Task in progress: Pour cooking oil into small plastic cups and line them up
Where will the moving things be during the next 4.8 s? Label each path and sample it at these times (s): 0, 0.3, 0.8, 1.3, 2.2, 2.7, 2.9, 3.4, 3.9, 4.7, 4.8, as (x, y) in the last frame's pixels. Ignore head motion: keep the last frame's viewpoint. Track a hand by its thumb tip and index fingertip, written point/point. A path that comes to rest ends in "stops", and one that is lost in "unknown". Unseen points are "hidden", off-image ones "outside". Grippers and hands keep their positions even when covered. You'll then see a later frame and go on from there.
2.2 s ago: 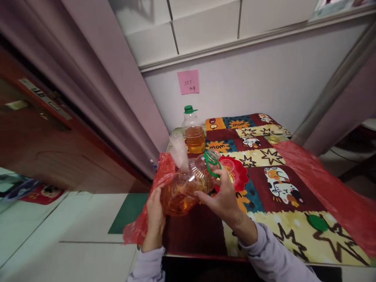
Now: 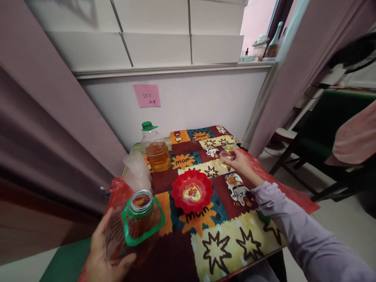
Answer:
open ribbed oil bottle with green handle: (134, 227) (133, 226) (131, 227) (131, 228) (129, 236) (126, 239) (126, 239) (132, 230) (140, 227) (145, 227) (145, 228)
small clear plastic cup: (228, 155) (239, 153) (237, 153) (237, 154) stops
small clear plastic cup: hidden hidden hidden hidden hidden (137, 185) (132, 190) (191, 189) (193, 193) stops
right hand: (222, 160)/(227, 154) (236, 152)/(243, 146) (234, 152)/(241, 147) (234, 153)/(241, 147) (143, 187)/(138, 183) (137, 186)/(139, 187) (136, 180)/(137, 181) (194, 187)/(194, 190) (198, 191)/(196, 182) (215, 190)/(221, 177) (210, 201)/(215, 182)

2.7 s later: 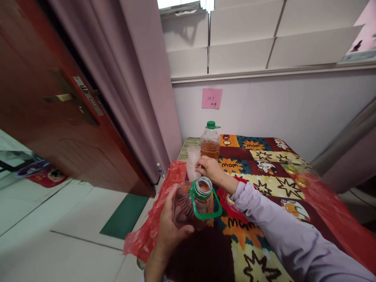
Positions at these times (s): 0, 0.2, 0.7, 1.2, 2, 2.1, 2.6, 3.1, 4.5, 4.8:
open ribbed oil bottle with green handle: (193, 204) (193, 204) (197, 200) (203, 201) (207, 203) (208, 204) (210, 213) (203, 210) (192, 208) (192, 209)
small clear plastic cup: (193, 168) (192, 170) (238, 191) (240, 196) stops
left hand: (190, 231)/(176, 187) (190, 231)/(175, 186) (197, 225)/(180, 183) (203, 224)/(184, 182) (209, 223)/(190, 182) (209, 224)/(191, 182) (197, 226)/(184, 183) (173, 206)/(180, 202) (156, 212)/(161, 208) (156, 212)/(161, 208)
right hand: (195, 169)/(196, 170) (198, 164)/(199, 165) (244, 191)/(243, 193) (249, 196)/(247, 186) (274, 204)/(282, 194) (272, 211)/(281, 195) (215, 228)/(229, 213) (219, 223)/(238, 210) (212, 223)/(230, 208) (212, 223)/(229, 208)

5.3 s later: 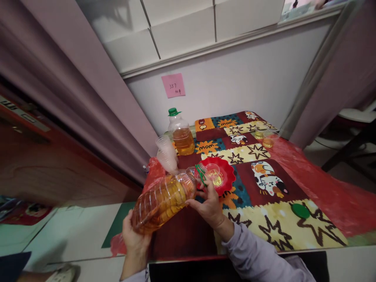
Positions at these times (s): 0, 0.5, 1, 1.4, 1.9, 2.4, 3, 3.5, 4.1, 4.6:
right hand: (186, 202)/(200, 186) (186, 200)/(199, 184) (188, 199)/(200, 183) (188, 198)/(201, 183) (189, 197)/(201, 180) (189, 197)/(201, 183) (190, 197)/(203, 178) (190, 197)/(202, 185) stops

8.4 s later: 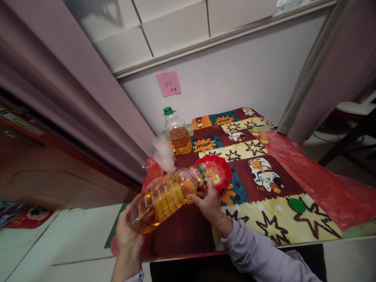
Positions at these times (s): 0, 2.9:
open ribbed oil bottle with green handle: (165, 200) (164, 191)
left hand: (133, 205)/(139, 197) (160, 213)/(147, 180)
right hand: (187, 196)/(199, 183) (206, 177)/(206, 160)

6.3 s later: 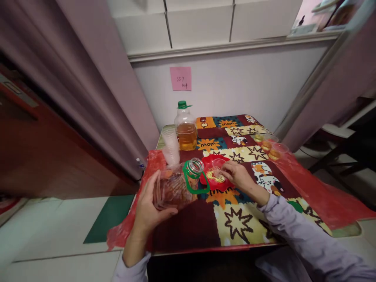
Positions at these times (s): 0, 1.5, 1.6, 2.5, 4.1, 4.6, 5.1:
open ribbed oil bottle with green handle: hidden (188, 185) (188, 186) (179, 194) (177, 188) stops
right hand: (220, 171)/(223, 175) (213, 185)/(214, 165) (210, 195)/(214, 177) (193, 207)/(209, 191) (198, 189)/(206, 177) (198, 188)/(206, 174) (198, 187)/(208, 173)

